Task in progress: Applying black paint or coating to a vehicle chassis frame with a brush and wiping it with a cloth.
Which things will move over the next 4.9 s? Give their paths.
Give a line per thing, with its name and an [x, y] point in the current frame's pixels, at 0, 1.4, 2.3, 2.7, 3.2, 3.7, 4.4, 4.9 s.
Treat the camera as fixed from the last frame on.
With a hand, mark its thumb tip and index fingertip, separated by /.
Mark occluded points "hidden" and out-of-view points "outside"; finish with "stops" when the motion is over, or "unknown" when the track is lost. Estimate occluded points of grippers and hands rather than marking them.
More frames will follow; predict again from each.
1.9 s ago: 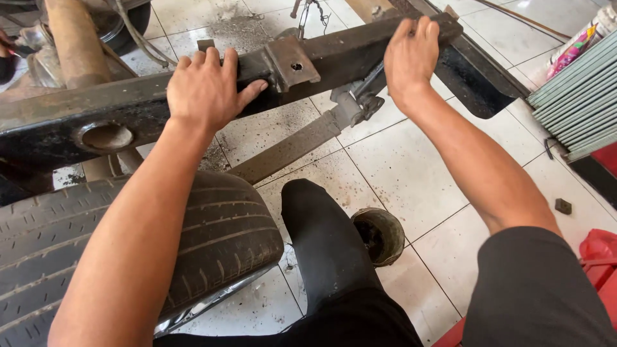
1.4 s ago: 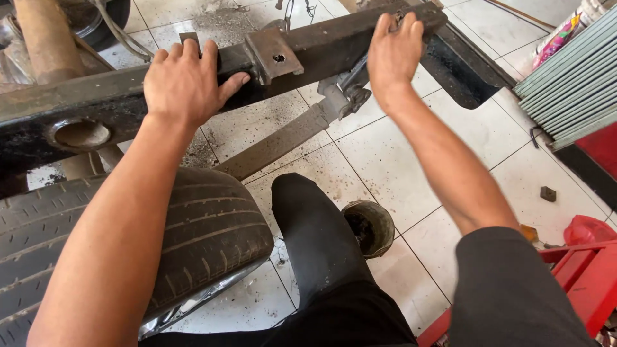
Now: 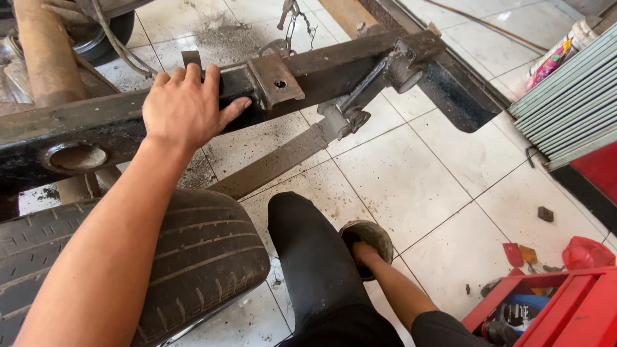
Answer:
dirty dark gray cloth: hidden [352, 244] [397, 152] [336, 121] [349, 109] [341, 114] [343, 127] [384, 179]
right hand: [354, 255]/[356, 251] [352, 252]/[358, 244] [397, 150]/[413, 139] [352, 122]/[345, 114] [351, 123]/[355, 107] [354, 128]/[341, 112] [363, 128]/[346, 119] [389, 170]/[387, 170]

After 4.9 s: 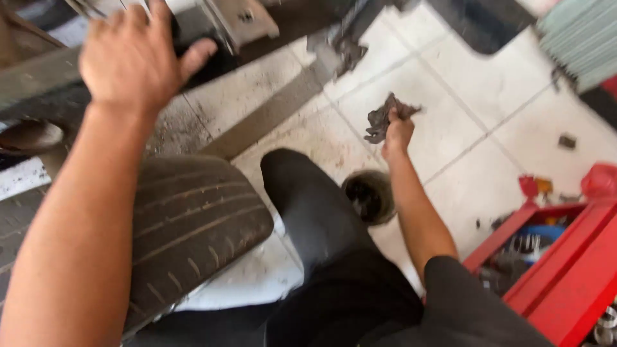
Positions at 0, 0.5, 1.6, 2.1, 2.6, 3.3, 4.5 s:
dirty dark gray cloth: [388, 118] hidden [353, 181] [357, 184] [360, 185] [374, 161] outside
left hand: [206, 48]/[151, 0] [198, 48]/[136, 1] [196, 51]/[139, 16] [200, 58]/[141, 30] [202, 61]/[142, 32] [201, 55]/[144, 12] [205, 40]/outside
right hand: [393, 107]/[390, 108] [352, 195]/[357, 196] [357, 168]/[362, 168] [365, 166]/[360, 178] [366, 172]/[362, 184] [372, 157]/[379, 157] outside

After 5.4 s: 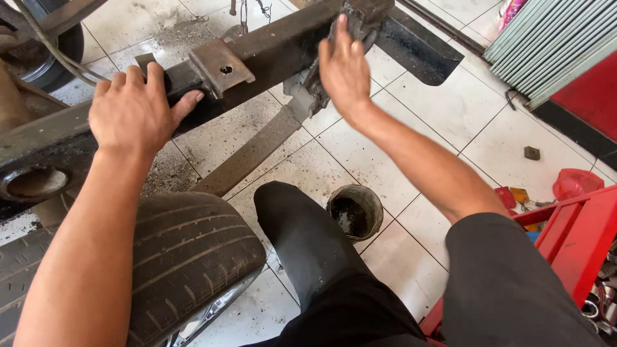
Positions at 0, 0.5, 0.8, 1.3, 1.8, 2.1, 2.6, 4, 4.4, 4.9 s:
dirty dark gray cloth: [354, 24] [327, 100] [353, 222] hidden hidden hidden hidden hidden [353, 217] [361, 200]
right hand: [341, 55]/[340, 44] [345, 113]/[332, 101] [352, 211]/[350, 208] [351, 227]/[353, 223] [345, 228]/[347, 220] [346, 223]/[345, 214] [344, 224]/[352, 216] [345, 229]/[353, 226] [348, 221]/[357, 217] [353, 197]/[366, 193]

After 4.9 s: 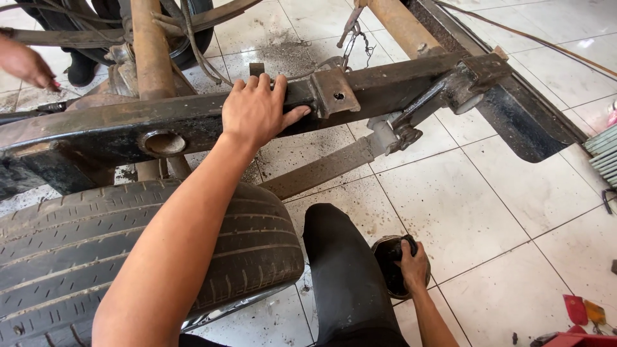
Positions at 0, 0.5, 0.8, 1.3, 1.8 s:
dirty dark gray cloth: [408, 247] [400, 255] [395, 260] [400, 254] hidden
right hand: [401, 241]/[414, 241] [384, 275]/[387, 274] [387, 265]/[395, 256] [391, 250]/[399, 250] [402, 252]/[394, 259]

